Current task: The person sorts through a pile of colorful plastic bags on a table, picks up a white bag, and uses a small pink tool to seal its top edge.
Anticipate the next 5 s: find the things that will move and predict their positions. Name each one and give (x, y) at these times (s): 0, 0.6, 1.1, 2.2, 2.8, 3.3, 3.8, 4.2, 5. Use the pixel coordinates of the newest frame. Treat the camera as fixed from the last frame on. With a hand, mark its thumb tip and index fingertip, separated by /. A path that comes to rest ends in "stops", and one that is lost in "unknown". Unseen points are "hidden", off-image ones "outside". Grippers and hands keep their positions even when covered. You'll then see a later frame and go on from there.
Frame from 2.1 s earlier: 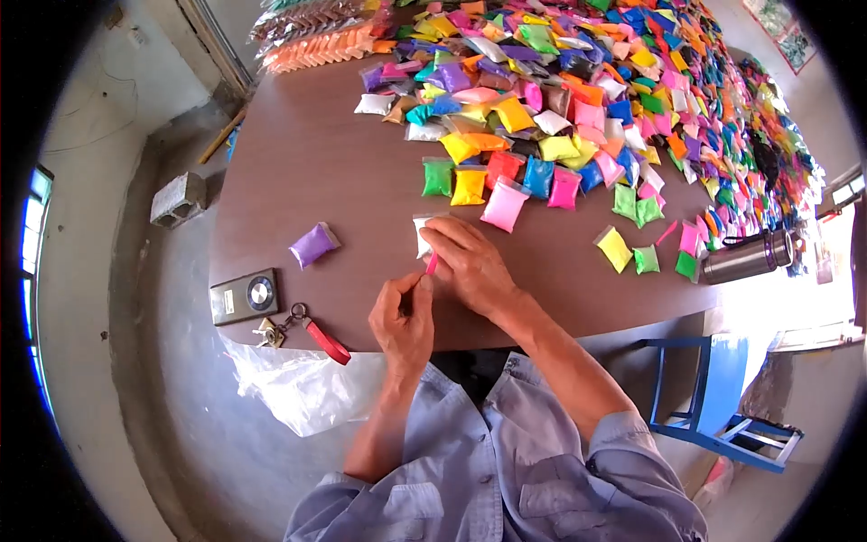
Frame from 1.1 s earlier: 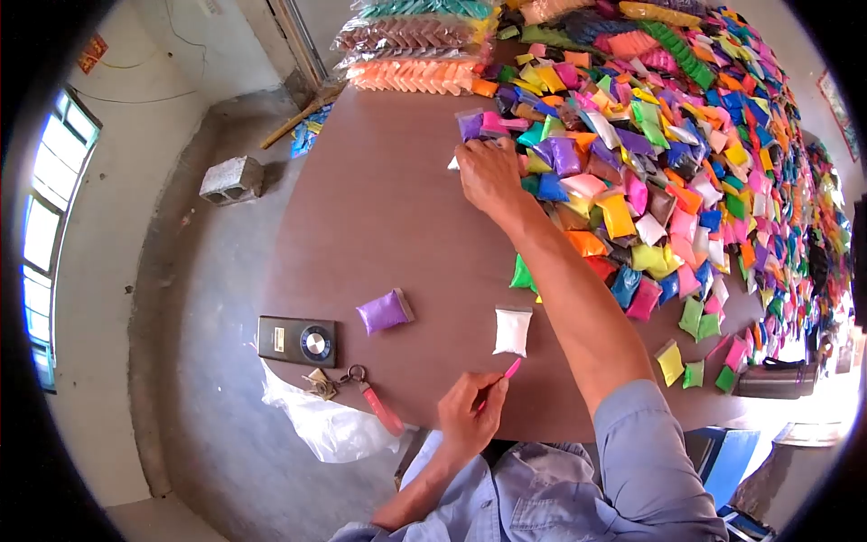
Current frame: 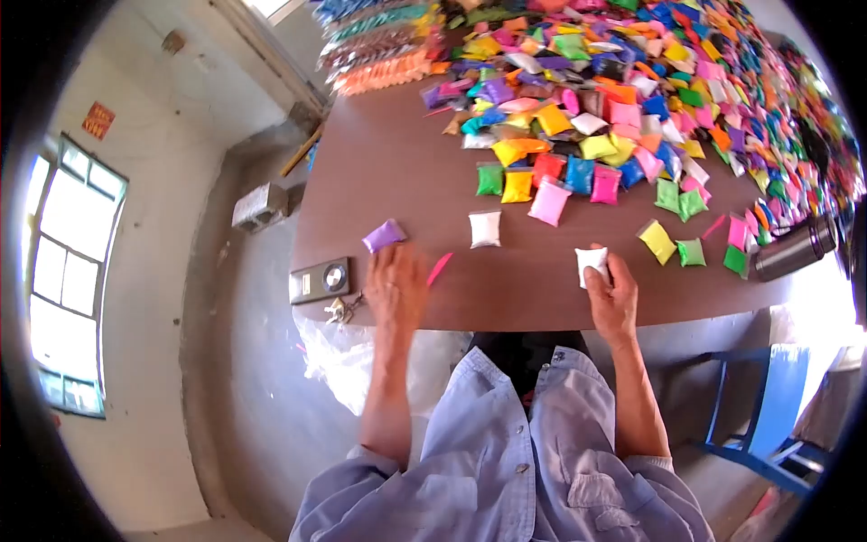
white clay bag: (592, 266) (587, 264) (593, 271) (577, 271) stops
purple clay bag: (383, 236) (502, 29) hidden hidden hidden hidden hidden hidden hidden
left hand: (415, 257)/(412, 247) (524, 46)/(517, 59) (598, 265)/(598, 245) (579, 266)/(573, 274) (579, 259)/(579, 260) (575, 267)/(571, 264) (573, 271)/(565, 268) (569, 260)/(567, 265) (575, 265)/(567, 269)

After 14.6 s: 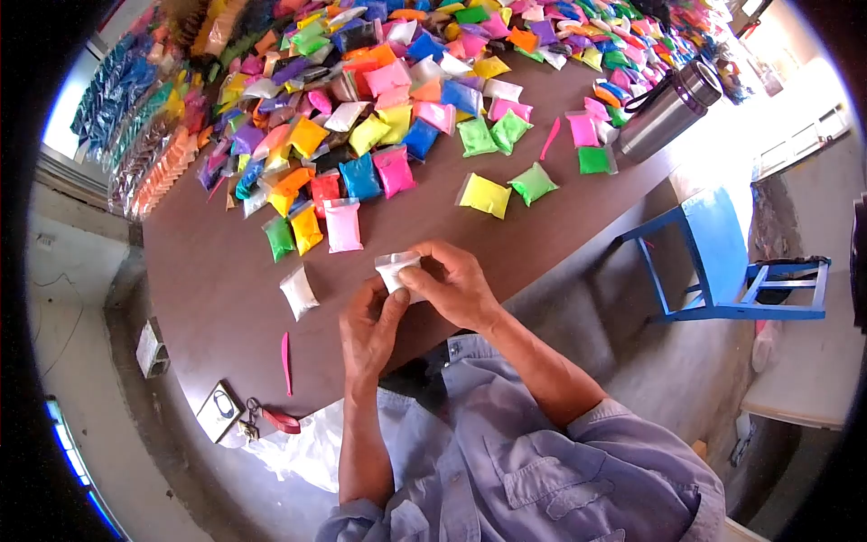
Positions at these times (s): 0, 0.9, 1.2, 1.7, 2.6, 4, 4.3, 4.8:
white clay bag: (400, 275) (403, 291) (400, 295) (403, 294) (421, 297) stops
pink plastic tool: (286, 362) (286, 362) (286, 362) (286, 362) (285, 350) (422, 273) (425, 289) (417, 300)
left hand: (401, 291)/(395, 283) (395, 289)/(395, 285) (388, 287)/(387, 282) (388, 286)/(386, 285) (285, 363)/(281, 361) (415, 277)/(408, 275) (413, 294)/(407, 291) (403, 304)/(399, 303)
right hand: (405, 272)/(406, 258) (406, 281)/(404, 272) (401, 283)/(399, 275) (403, 274)/(400, 268) (436, 288)/(435, 266) (440, 323)/(432, 311) stops

